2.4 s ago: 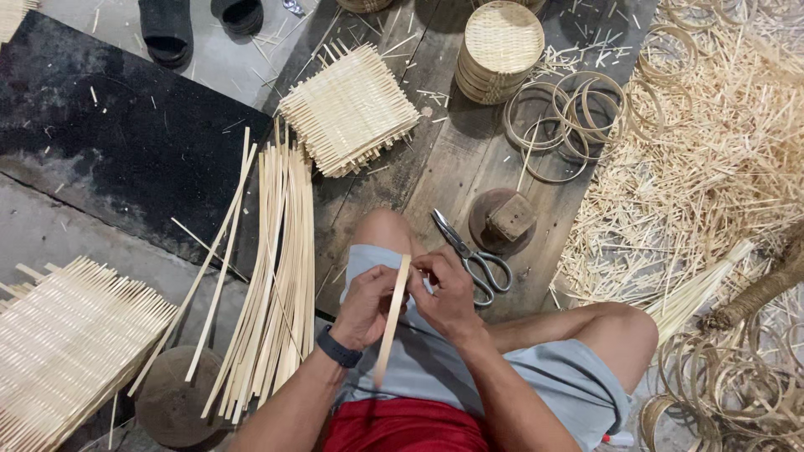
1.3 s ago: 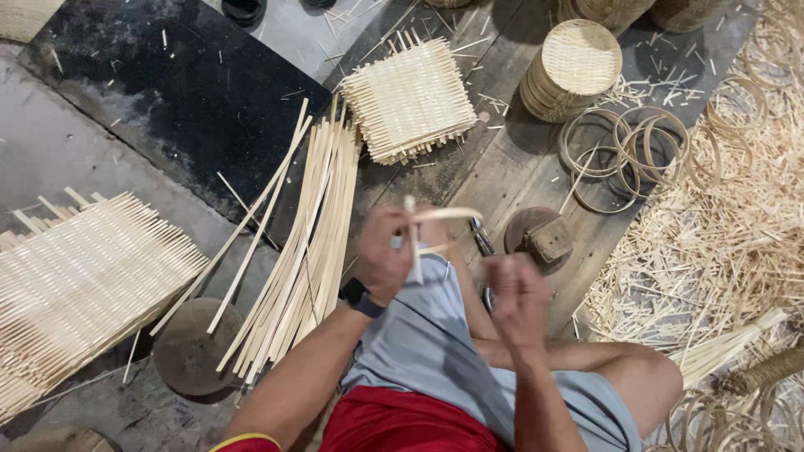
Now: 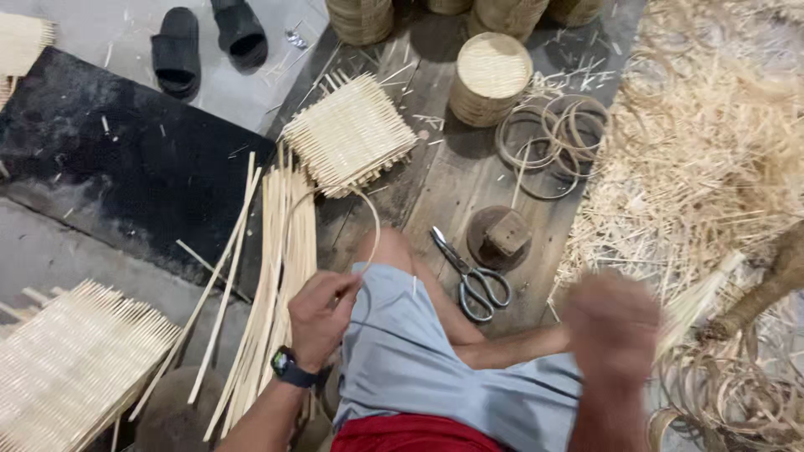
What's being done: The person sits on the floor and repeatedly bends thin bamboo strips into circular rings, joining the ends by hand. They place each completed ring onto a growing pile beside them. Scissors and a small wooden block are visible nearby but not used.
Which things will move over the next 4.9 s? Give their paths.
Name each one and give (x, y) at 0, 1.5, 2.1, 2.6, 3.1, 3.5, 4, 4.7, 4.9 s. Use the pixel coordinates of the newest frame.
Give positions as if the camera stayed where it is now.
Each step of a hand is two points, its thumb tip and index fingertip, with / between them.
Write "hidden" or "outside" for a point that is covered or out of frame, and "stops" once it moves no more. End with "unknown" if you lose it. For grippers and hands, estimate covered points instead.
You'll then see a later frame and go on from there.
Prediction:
bamboo strip ring: (330, 245) (411, 345) hidden hidden hidden hidden hidden hidden hidden
flat bamboo hoop strip: (209, 291) hidden hidden (406, 282) (400, 284) (381, 298) (373, 288) (393, 288) (397, 287)
thin bamboo binding strip: hidden (440, 303) (482, 280) (519, 259) (564, 274) (493, 290) (384, 315) (413, 301) (416, 294)
left hand: (356, 288)/(356, 276) (374, 262)/(388, 289) unknown
right hand: (594, 302)/(581, 305) (457, 306)/(457, 289) (503, 253)/(492, 257) (506, 248)/(498, 237) (540, 242)/(571, 223) (439, 243)/(447, 219) (406, 285)/(378, 275) (400, 293)/(399, 279) (403, 288)/(404, 269)

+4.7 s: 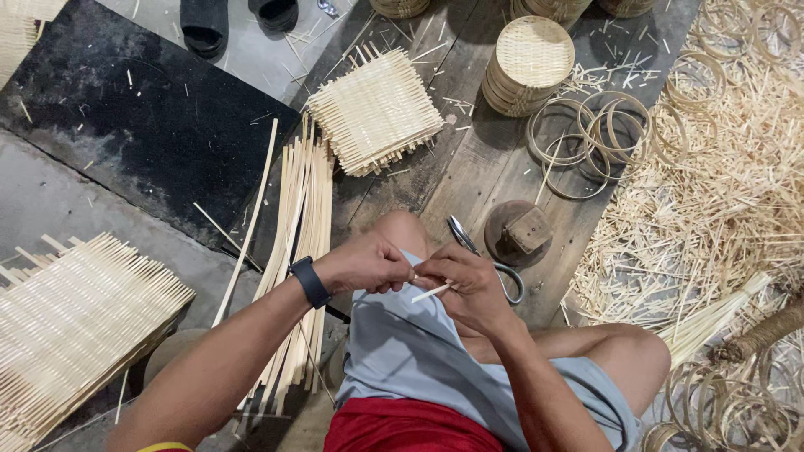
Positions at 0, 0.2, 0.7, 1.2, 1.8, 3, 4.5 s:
flat bamboo hoop strip: (408, 276) (413, 277) (437, 233) (460, 267) (433, 248) (478, 274) (429, 325)
thin bamboo binding strip: (430, 294) (435, 287) (438, 259) (439, 282) (440, 267) (450, 291) (404, 272)
left hand: (410, 273)/(401, 287) (412, 270)/(404, 285) (417, 258)/(427, 259) (429, 280)/(435, 292) (433, 280)/(437, 279) (443, 299)/(448, 310) (399, 280)/(400, 272)
right hand: (417, 284)/(418, 269) (422, 280)/(426, 261) (454, 268)/(460, 267) (445, 267)/(445, 267) (446, 294)/(445, 287) (469, 282)/(458, 291) (407, 267)/(409, 260)

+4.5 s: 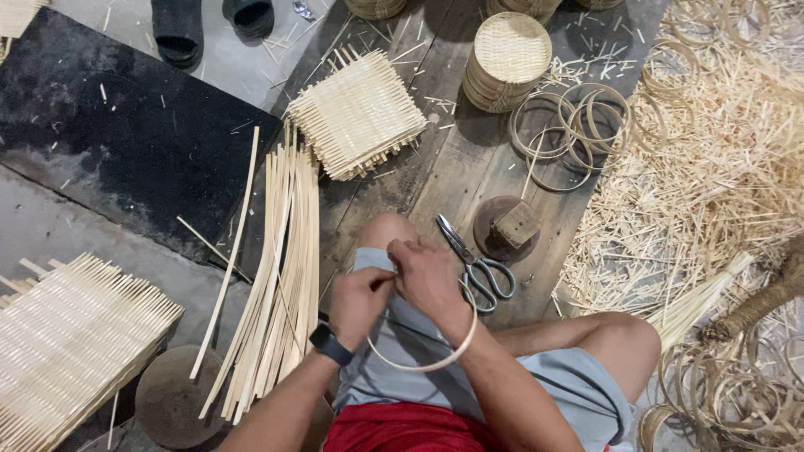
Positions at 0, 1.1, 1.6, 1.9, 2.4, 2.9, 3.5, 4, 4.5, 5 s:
flat bamboo hoop strip: (421, 324) (375, 298) (378, 314) (389, 329) (412, 251) (421, 260) (384, 240) (381, 227) (396, 236) (386, 253)
metal scissors: (472, 261) (472, 261) (472, 261) (472, 261) (472, 261) (472, 261) (473, 263) (469, 311) (450, 305) (481, 266)
thin bamboo binding strip: (393, 272) (415, 281) (407, 290) (416, 295) (383, 248) (392, 275) (379, 247) (381, 238) (398, 248) hidden
left hand: (389, 281)/(390, 272) (408, 276)/(416, 277) (404, 268)/(408, 282) (413, 278)/(418, 291) (384, 244)/(377, 242) (387, 284)/(390, 269) (358, 249)/(363, 245) (365, 246)/(366, 244) (385, 257)/(386, 253) (338, 237)/(345, 241)
right hand: (396, 267)/(397, 260) (422, 276)/(424, 275) (414, 286)/(416, 285) (423, 297)/(430, 291) (452, 266)/(445, 270) (391, 280)/(395, 299) (481, 285)/(495, 258) (451, 316)/(468, 303) (440, 327)/(462, 317) (476, 283)/(497, 263)

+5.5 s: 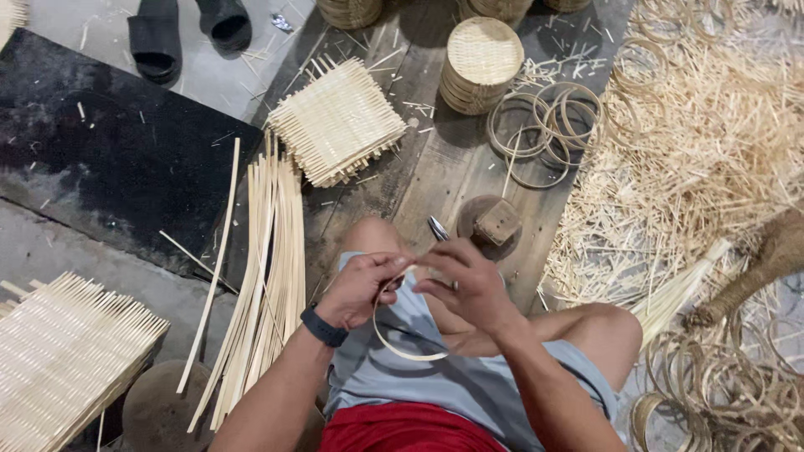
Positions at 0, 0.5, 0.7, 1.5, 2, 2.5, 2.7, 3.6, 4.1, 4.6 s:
flat bamboo hoop strip: (417, 314) (432, 339) (426, 327) (424, 290) (421, 281) hidden hidden hidden hidden hidden
flat bamboo hoop strip: hidden hidden hidden hidden hidden (263, 298) (265, 305) (401, 267) (371, 294) (365, 282)
left hand: (398, 259)/(411, 264) (409, 236)/(408, 282) (412, 240)/(417, 274) (393, 232)/(391, 253) (382, 236)/(387, 246) (289, 300)/(265, 292) (273, 292)/(252, 286) (242, 295)/(240, 290) (316, 246)/(332, 236) (378, 264)/(373, 278)
right hand: (425, 278)/(430, 255) (420, 287)/(414, 276) (432, 274)/(432, 262) (481, 256)/(457, 270) (472, 268)/(462, 266) (506, 240)/(498, 228) (461, 257)/(453, 250) (520, 235)/(547, 223) (423, 251)/(417, 234) (399, 279)/(374, 274)

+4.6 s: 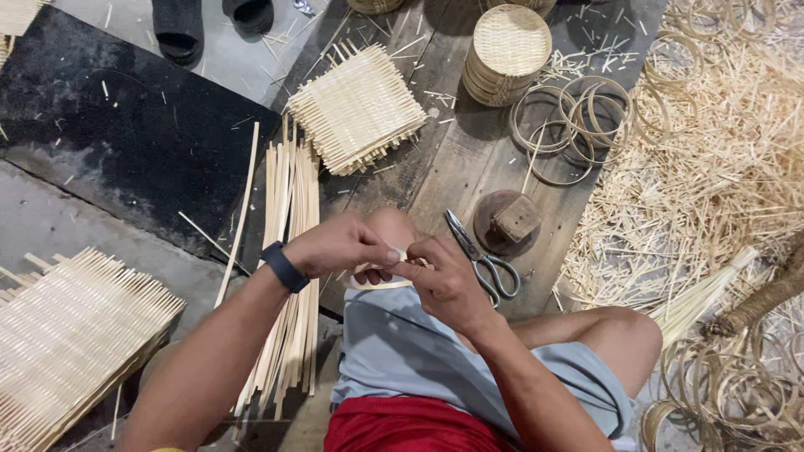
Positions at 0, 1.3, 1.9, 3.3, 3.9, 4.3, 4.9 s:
flat bamboo hoop strip: (381, 274) (451, 313) (475, 317) (375, 303) (396, 297) (373, 288) (426, 267)
left hand: (394, 257)/(388, 270) (427, 275)/(441, 289) (428, 308)/(445, 313) (356, 311)/(356, 319) (367, 304)/(373, 308) (347, 298)/(351, 302) (398, 285)/(406, 289)
right hand: (415, 273)/(390, 266) (483, 277)/(484, 287) (582, 320)/(556, 306) (625, 386)/(622, 390) (634, 378)/(630, 383) (631, 380)/(631, 384) (528, 350)/(533, 339)

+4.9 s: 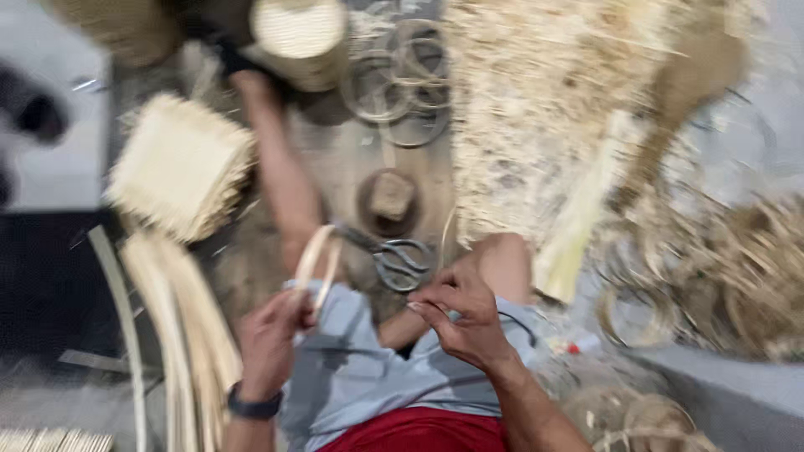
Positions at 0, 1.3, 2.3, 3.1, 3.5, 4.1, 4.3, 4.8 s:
flat bamboo hoop strip: (317, 270) (336, 260) (391, 294) (348, 246) (367, 261) (379, 258) (404, 282) (345, 245)
thin bamboo binding strip: (445, 245) (323, 281) (355, 260) (318, 339) (332, 282) (396, 242) (361, 260) (302, 381)
left hand: (293, 302)/(308, 300) (321, 297)/(332, 300) (359, 321)/(375, 330) (321, 287)/(336, 288) (341, 307)/(351, 298) (348, 299)/(363, 308) (366, 313)/(381, 318) (324, 283)/(332, 272)
right hand: (419, 307)/(418, 295) (319, 270)/(327, 271) (329, 280)/(330, 282) (369, 283)/(358, 279) (333, 271)/(326, 277) (357, 276)/(356, 270) (324, 279)/(327, 287) (341, 333)/(329, 324)

